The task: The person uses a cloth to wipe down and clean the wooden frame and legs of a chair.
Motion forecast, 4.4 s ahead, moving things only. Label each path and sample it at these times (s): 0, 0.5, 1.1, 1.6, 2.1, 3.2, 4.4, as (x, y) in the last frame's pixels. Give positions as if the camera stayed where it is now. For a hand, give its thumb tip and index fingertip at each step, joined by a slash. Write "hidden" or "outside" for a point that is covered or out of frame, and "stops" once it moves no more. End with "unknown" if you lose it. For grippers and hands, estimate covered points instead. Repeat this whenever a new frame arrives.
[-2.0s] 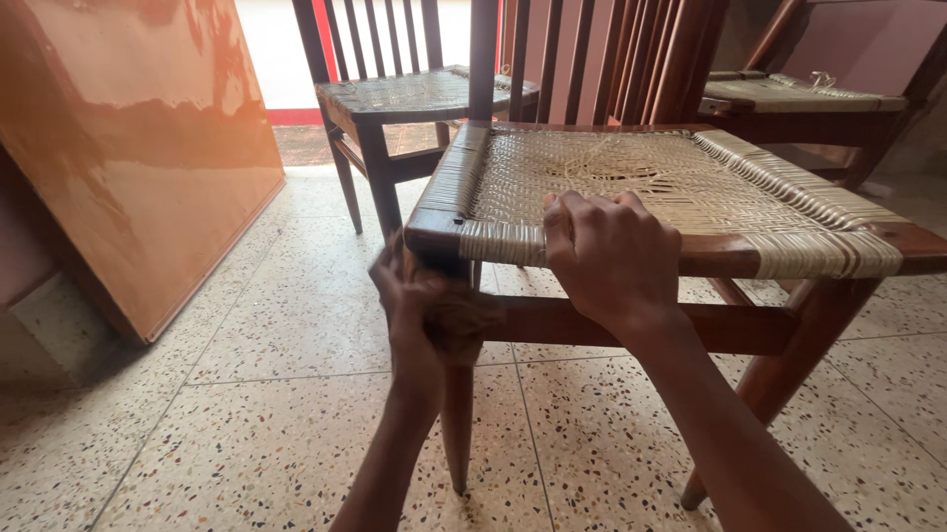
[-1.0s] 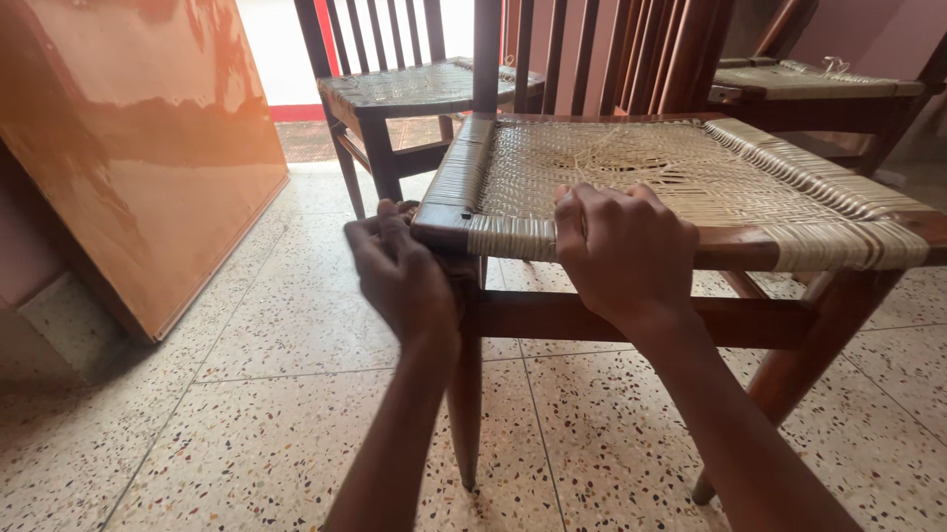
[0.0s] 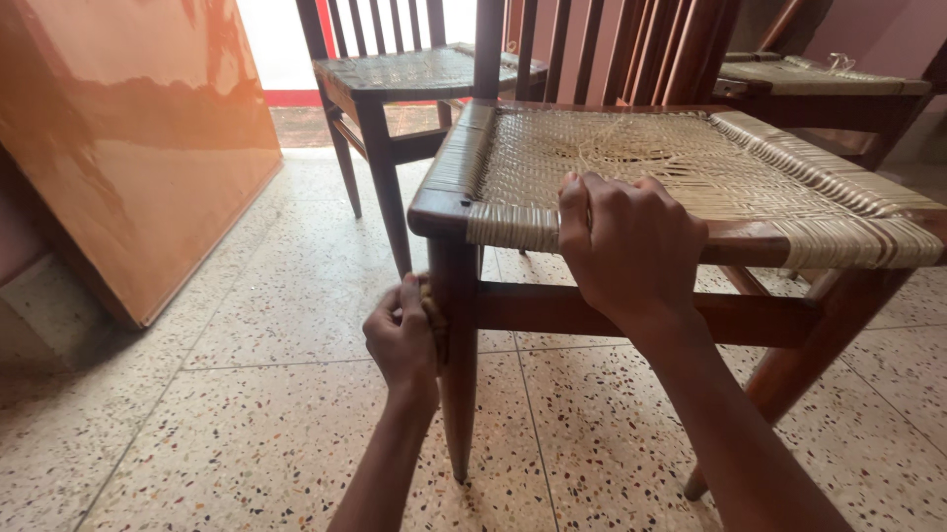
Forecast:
brown cleaning cloth: (432, 313) (423, 337) (430, 354) (455, 405) (510, 351) (469, 358) (469, 441)
left hand: (410, 281)/(428, 288) (422, 291)/(445, 321) (413, 310)/(453, 343) (419, 396)/(435, 390) (393, 317)/(416, 312) (417, 305)/(458, 298) (411, 315)/(420, 294)
right hand: (576, 177)/(583, 214) (572, 181)/(581, 208) (580, 177)/(585, 207) (500, 435)/(500, 377) (531, 366)/(521, 342) (468, 362)/(484, 327) (453, 449)/(473, 426)

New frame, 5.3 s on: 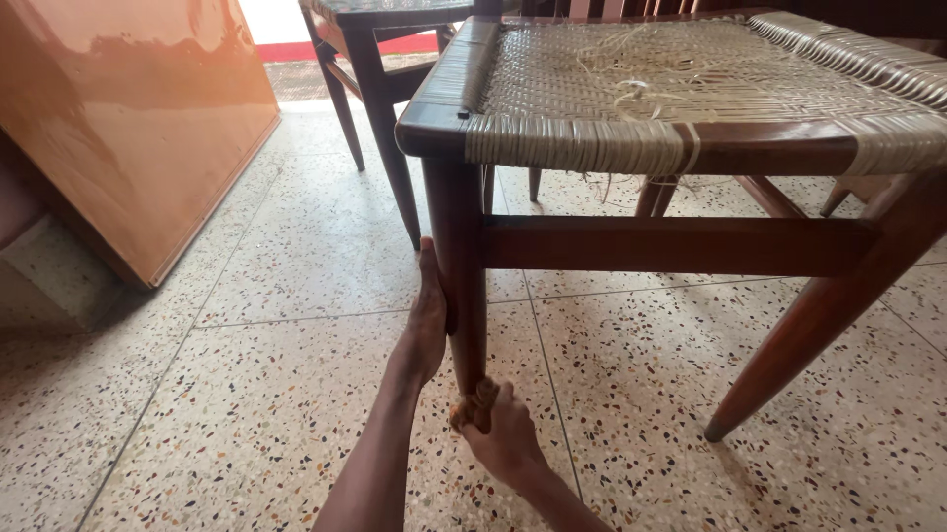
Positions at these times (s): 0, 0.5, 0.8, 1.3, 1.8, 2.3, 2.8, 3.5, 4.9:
brown cleaning cloth: (475, 405) (479, 340) (473, 391) (481, 326) (462, 338) (452, 330) (446, 339) (452, 359) (481, 317)
left hand: (418, 263)/(426, 242) (422, 262)/(456, 248) (423, 266)/(442, 240) (427, 258)/(471, 285) (450, 306)/(440, 285) (435, 319)/(424, 272) (424, 318)/(445, 306) (431, 334)/(458, 338) (429, 296)/(435, 286)
right hand: (462, 421)/(493, 393) (445, 350)/(486, 317) (457, 400)/(479, 379) (460, 339)/(486, 307) (471, 360)/(453, 304) (551, 237)/(568, 220) (547, 236)/(563, 215) (549, 238)/(568, 216) (553, 237)/(572, 215)

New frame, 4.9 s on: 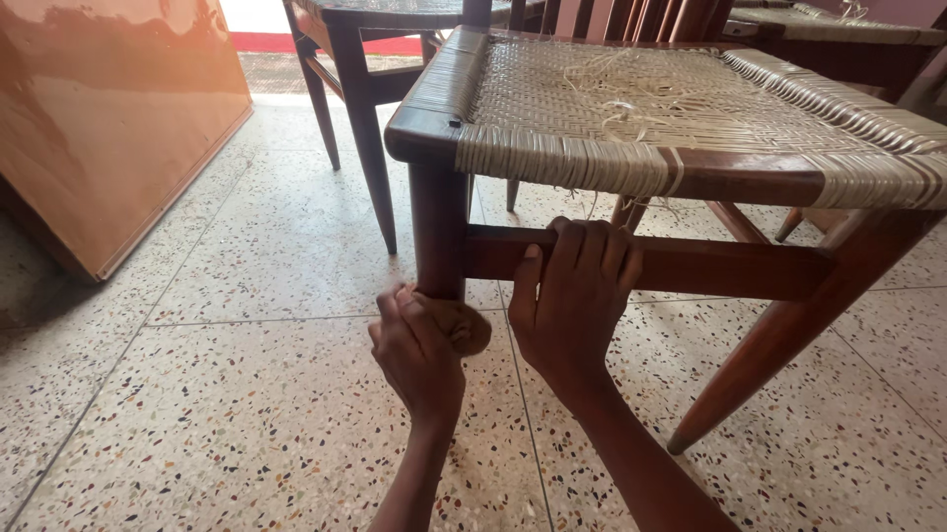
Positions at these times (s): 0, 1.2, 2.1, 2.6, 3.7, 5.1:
brown cleaning cloth: (459, 325) (441, 384) (445, 317) (448, 341) (447, 367) (446, 452)
left hand: (407, 302)/(412, 292) (401, 362)/(429, 369) (478, 342)/(408, 323) (478, 325)/(431, 315) (474, 358)/(436, 342) (453, 460)/(451, 456)

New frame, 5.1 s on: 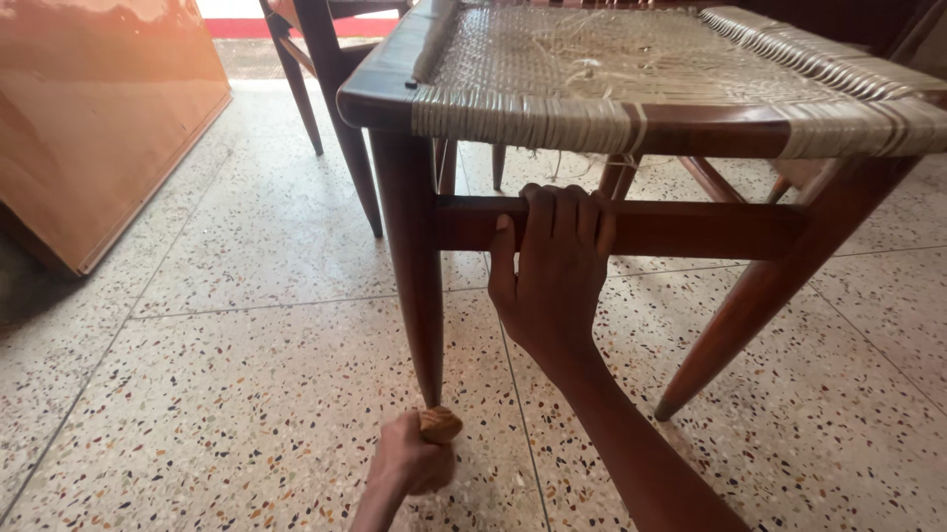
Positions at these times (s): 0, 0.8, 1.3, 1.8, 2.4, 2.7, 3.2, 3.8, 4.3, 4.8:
brown cleaning cloth: (436, 427) (542, 237) (439, 191) (529, 194) (613, 206) (452, 196) (728, 210) (490, 174) (670, 206) (455, 175)
left hand: (443, 434)/(441, 431) (534, 257)/(529, 229) (391, 144)/(412, 171) (395, 152)/(422, 182) (391, 146)/(422, 180) (388, 146)/(421, 177) (389, 141)/(418, 178) (388, 141)/(419, 168) (392, 153)/(421, 190) (389, 152)/(418, 192)
right hand: (505, 218)/(524, 195) (536, 281)/(558, 230) (428, 230)/(438, 203) (512, 250)/(505, 191) (593, 202)/(617, 174) (440, 199)/(462, 197) (728, 186)/(757, 177) (450, 218)/(471, 175) (671, 175)/(687, 169) (453, 236)/(462, 182)

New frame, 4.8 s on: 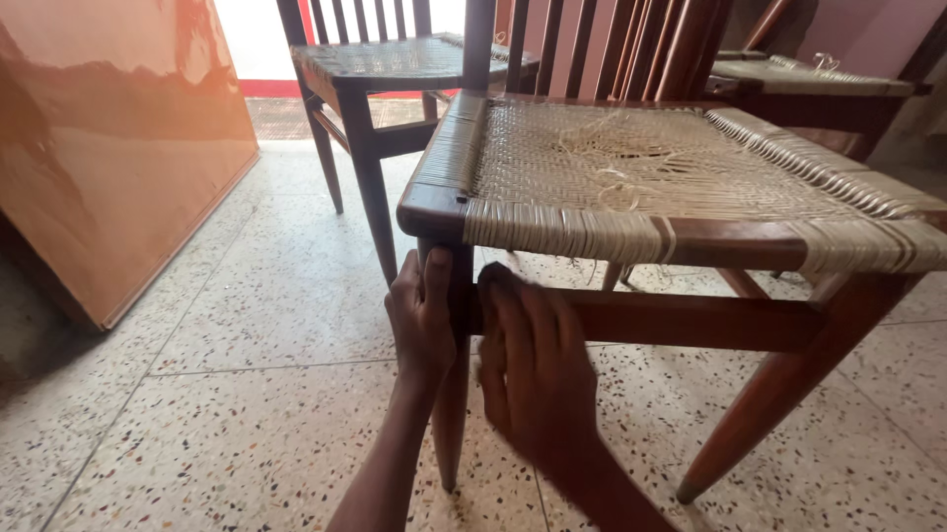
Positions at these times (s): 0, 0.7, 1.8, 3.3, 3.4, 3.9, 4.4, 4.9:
brown cleaning cloth: (496, 284) (505, 315) (512, 272) (518, 271) (532, 276) (727, 286) (556, 275) (771, 305)
left hand: (434, 257)/(453, 286) (437, 257)/(451, 279) (442, 251)/(454, 282) (438, 255)/(448, 284) (436, 254)/(447, 283) (434, 252)/(451, 279) (434, 252)/(454, 274) (459, 270)/(455, 297)
right hand: (492, 339)/(502, 290) (512, 257)/(520, 269) (495, 276)/(508, 271) (504, 285)/(494, 254) (510, 282)/(528, 267) (714, 269)/(723, 281) (523, 289)/(542, 282) (756, 290)/(772, 274)

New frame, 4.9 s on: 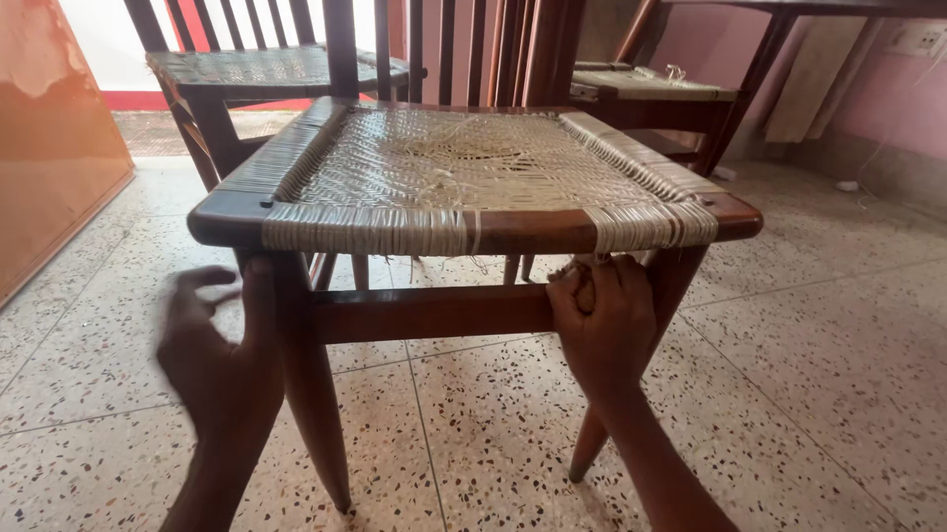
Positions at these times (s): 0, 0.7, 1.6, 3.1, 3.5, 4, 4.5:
brown cleaning cloth: (582, 287) (682, 269) (665, 314) (650, 357) (635, 385) (600, 370) (597, 348)
left hand: (278, 283)/(286, 310) (534, 325)/(481, 303) (541, 329)/(496, 259) (543, 332)/(484, 313) stops
right hand: (568, 275)/(581, 259) (729, 258)/(733, 238) (635, 304)/(685, 302) (656, 338)/(650, 338) (663, 352)/(644, 366) (586, 389)/(589, 376) (591, 376)/(575, 347)

